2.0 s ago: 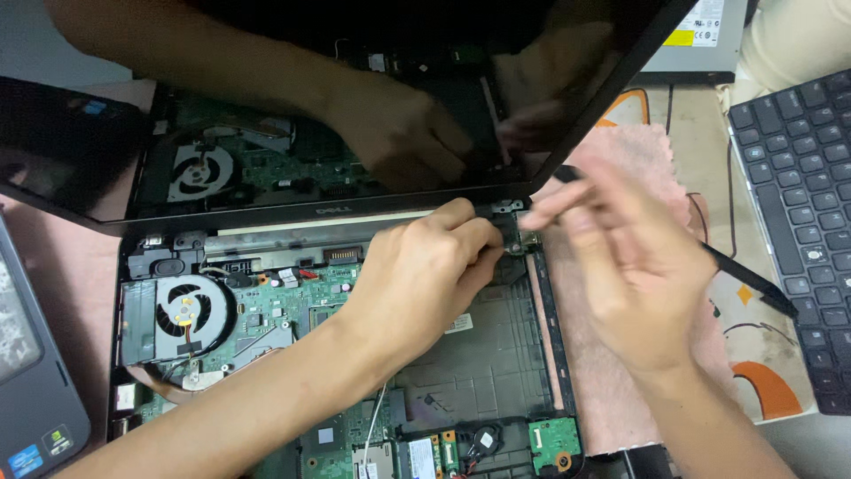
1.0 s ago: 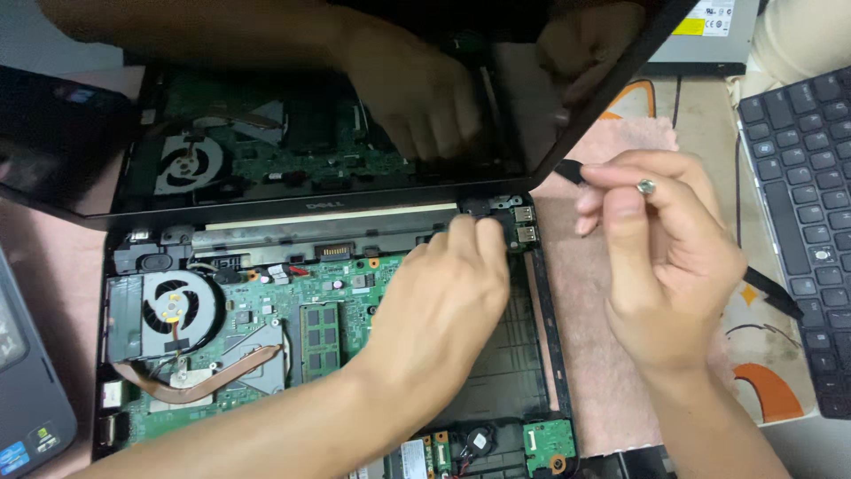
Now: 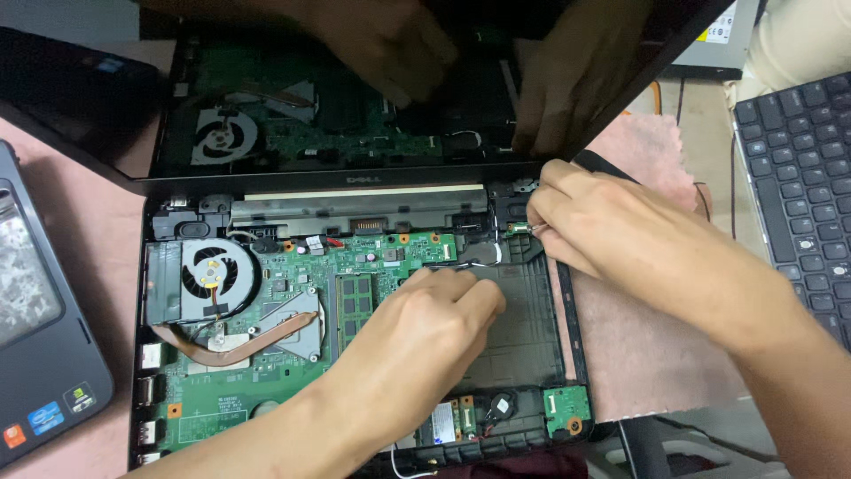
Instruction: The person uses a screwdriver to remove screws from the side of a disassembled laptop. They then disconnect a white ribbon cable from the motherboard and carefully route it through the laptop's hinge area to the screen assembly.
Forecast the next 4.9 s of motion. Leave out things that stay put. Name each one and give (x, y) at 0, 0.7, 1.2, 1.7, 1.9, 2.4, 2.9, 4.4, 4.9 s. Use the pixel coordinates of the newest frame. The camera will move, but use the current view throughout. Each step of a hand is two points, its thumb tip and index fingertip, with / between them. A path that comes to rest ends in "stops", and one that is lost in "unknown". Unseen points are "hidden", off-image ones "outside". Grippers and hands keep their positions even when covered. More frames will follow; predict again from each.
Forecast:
small metal screwdriver: (536, 229) (558, 241) (600, 269) (669, 300) (653, 293) (561, 241) (552, 244) (542, 301) (485, 357)
small green USB board: (521, 226) (524, 228) (514, 310) (590, 275) (617, 262) hidden hidden hidden (607, 267)
white antenna cable: (459, 265) (459, 265) (459, 265) (459, 265) (459, 265) (459, 265) (459, 265) (408, 319) (403, 320)
left hand: (480, 314)/(471, 328) (477, 251)/(485, 223) (520, 279)/(521, 277) (513, 314)/(518, 287) (470, 325)/(476, 307) (495, 312)/(484, 256) (503, 312)/(484, 247) (420, 287)/(426, 275) (424, 357)/(390, 373)
right hand: (541, 241)/(568, 252) (579, 229)/(572, 234) (555, 275)/(528, 282) (598, 291)/(602, 274) (621, 286)/(617, 259) (539, 231)/(524, 189) (547, 216)/(537, 193) (513, 283)/(512, 270) (465, 326)/(453, 306)

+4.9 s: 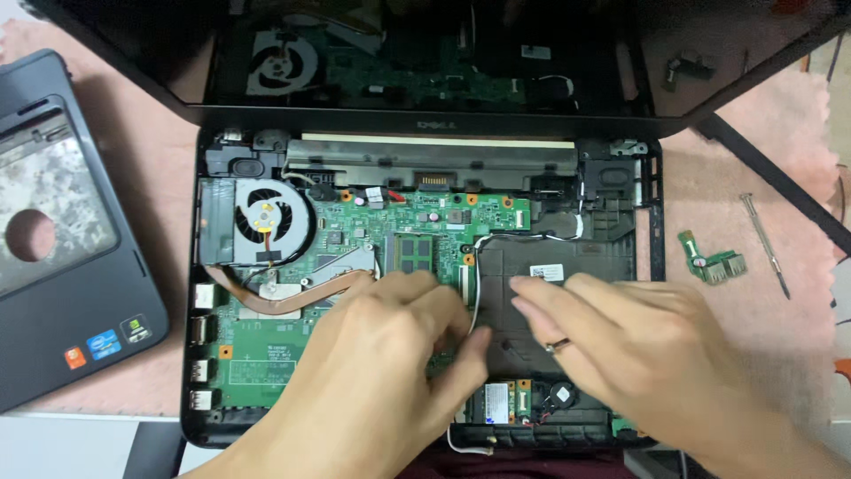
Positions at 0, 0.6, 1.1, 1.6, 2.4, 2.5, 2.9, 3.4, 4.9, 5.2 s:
small metal screwdriver: (556, 346) (502, 300) (547, 242) (738, 263) (787, 342) outside (690, 436) (669, 224) (658, 215) (655, 214)
white antenna cable: (476, 299) (527, 305) (603, 250) (681, 250) (775, 316) (843, 283) (649, 371) (558, 252) (430, 233) (477, 196)
left hand: (484, 337)/(445, 349) (503, 423)/(476, 316) (468, 364)/(446, 267) (467, 357)/(437, 279) (503, 318)/(491, 266) (518, 315)/(506, 273) (643, 263)/(634, 254) (651, 175)/(650, 153) (462, 217)/(467, 205) (426, 211)/(477, 189)
right hand: (534, 308)/(523, 284) (513, 291)/(503, 283) (492, 227)/(512, 266) (657, 238)/(658, 262) (687, 289)/(687, 323) (777, 262)/(770, 294) (607, 363)/(616, 340) (643, 210)/(640, 140) (636, 182)/(629, 140) (633, 181)/(630, 147)

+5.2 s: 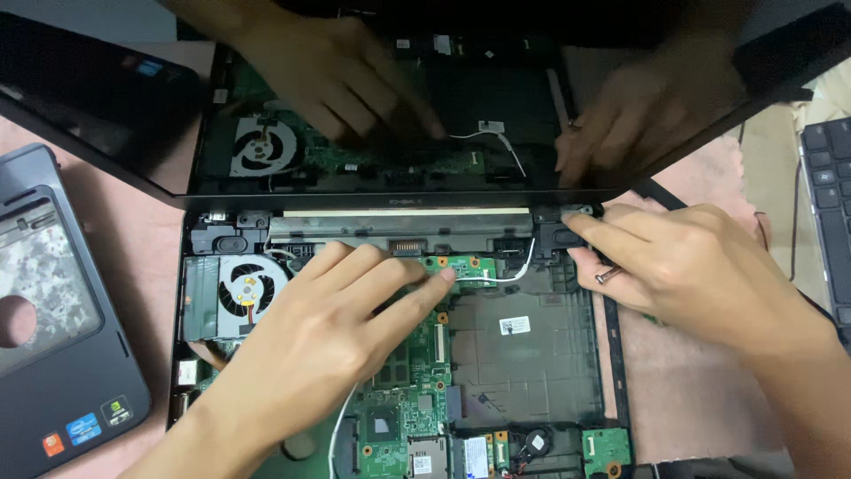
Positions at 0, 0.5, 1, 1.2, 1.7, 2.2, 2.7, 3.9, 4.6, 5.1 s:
small metal screwdriver: (605, 277) (602, 296) (601, 295) (604, 316) (613, 381) (617, 383) hidden (614, 306) stops
white antenna cable: (445, 281) (435, 274) stops
black laptop speaker: (557, 234) (559, 242) (555, 254) (560, 271) (556, 288) (558, 288) (565, 246) (556, 243) stops
left hand: (400, 293)/(445, 272) (391, 297)/(422, 269) (393, 292)/(415, 271) (393, 295)/(415, 272) (386, 294)/(416, 271) (369, 291)/(417, 270) (389, 294)/(418, 272) stops
right hand: (584, 247)/(578, 219) (582, 246)/(577, 233) (594, 239)/(580, 247) (583, 277)/(582, 255) (605, 327)/(584, 321) (614, 335)/(587, 323) (602, 270)/(596, 261) (580, 247)/(571, 225) (583, 248)/(565, 237) (615, 250)/(566, 253)

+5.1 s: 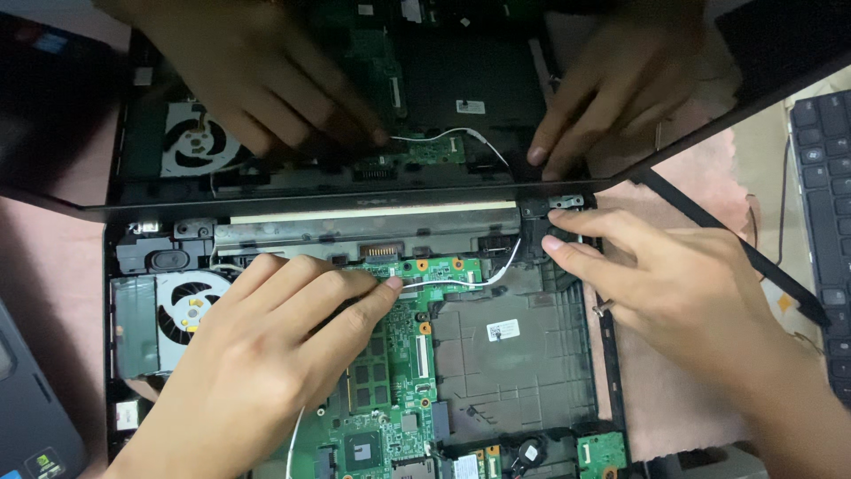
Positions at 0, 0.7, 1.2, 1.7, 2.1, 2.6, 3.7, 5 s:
small metal screwdriver: (602, 307) (597, 327) (699, 303) (646, 326) (644, 330) (621, 347) (629, 359) (574, 280)
white antenna cable: (406, 286) (408, 288) (400, 285) (369, 277) (369, 279) (390, 343) (369, 298) (395, 329)
left hand: (366, 316)/(390, 285) (360, 320)/(398, 290) (381, 319)/(398, 288) (358, 296)/(355, 283) (359, 293)/(349, 288) (407, 345)/(388, 348) (371, 294)/(358, 309) (404, 334)/(383, 340)
right hand: (607, 245)/(556, 250) (617, 279)/(558, 272) (664, 283)/(615, 269) (598, 288)/(568, 291) (596, 290)/(565, 293) (575, 296)/(545, 297) (592, 296)/(553, 304) (603, 276)/(568, 227)

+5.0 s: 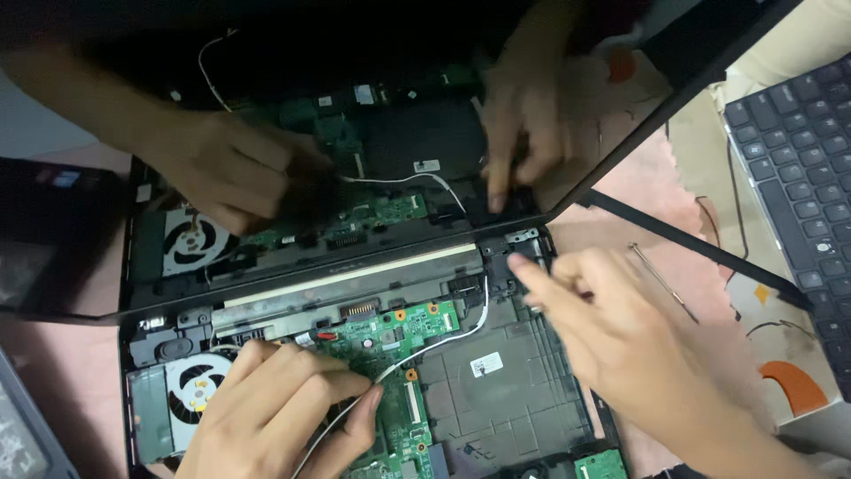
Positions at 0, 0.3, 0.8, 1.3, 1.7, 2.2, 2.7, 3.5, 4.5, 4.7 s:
small metal screwdriver: (537, 309) (532, 310) (583, 317) (647, 326) (711, 335) (575, 296) (561, 290) (580, 293) (576, 286) (571, 285)
small green USB board: hidden hidden hidden (632, 319) (643, 312) (527, 274) (534, 267) stops
left hand: (378, 387)/(360, 396) (380, 380)/(365, 391) (387, 378)/(371, 384) (334, 387)/(342, 369) (332, 416)/(332, 390) (488, 368)/(479, 310) (468, 347)/(501, 282) (475, 362)/(506, 298) (491, 358)/(507, 275) (492, 357)/(509, 271)
right hand: (564, 301)/(520, 262) (569, 306)/(504, 260) (558, 307)/(509, 276) (644, 345)/(641, 310) (657, 328)/(656, 301) (557, 278)/(547, 284) (545, 278)/(548, 273) (550, 272)/(545, 272) (543, 276)/(547, 269) (548, 284)/(548, 267)

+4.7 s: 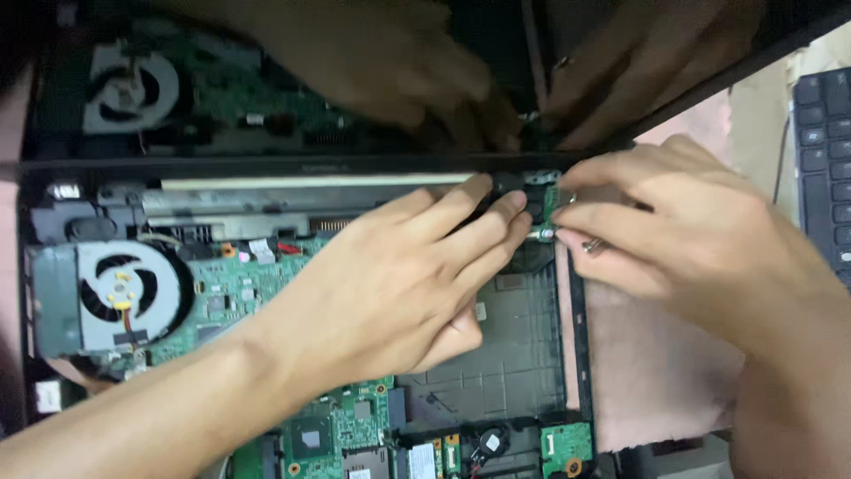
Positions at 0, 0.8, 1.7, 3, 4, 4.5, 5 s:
small metal screwdriver: (592, 246) (652, 253) (602, 270) (621, 245) (606, 241) (614, 276) (601, 254)
small green USB board: (552, 213) (601, 216) (563, 227) (560, 207) (551, 209) (569, 201) (545, 214)
left hand: (482, 311)/(525, 215) (536, 206)/(517, 240) (469, 251)/(429, 239) (515, 251)/(532, 216) (508, 300)/(534, 217) (512, 293)/(536, 216) (497, 293)/(499, 246)
right hand: (564, 241)/(568, 220) (621, 232)/(627, 230) (598, 266)/(588, 261) (589, 218)/(573, 223) (590, 217)/(567, 197) (604, 223)/(584, 220) (581, 219)/(557, 209)

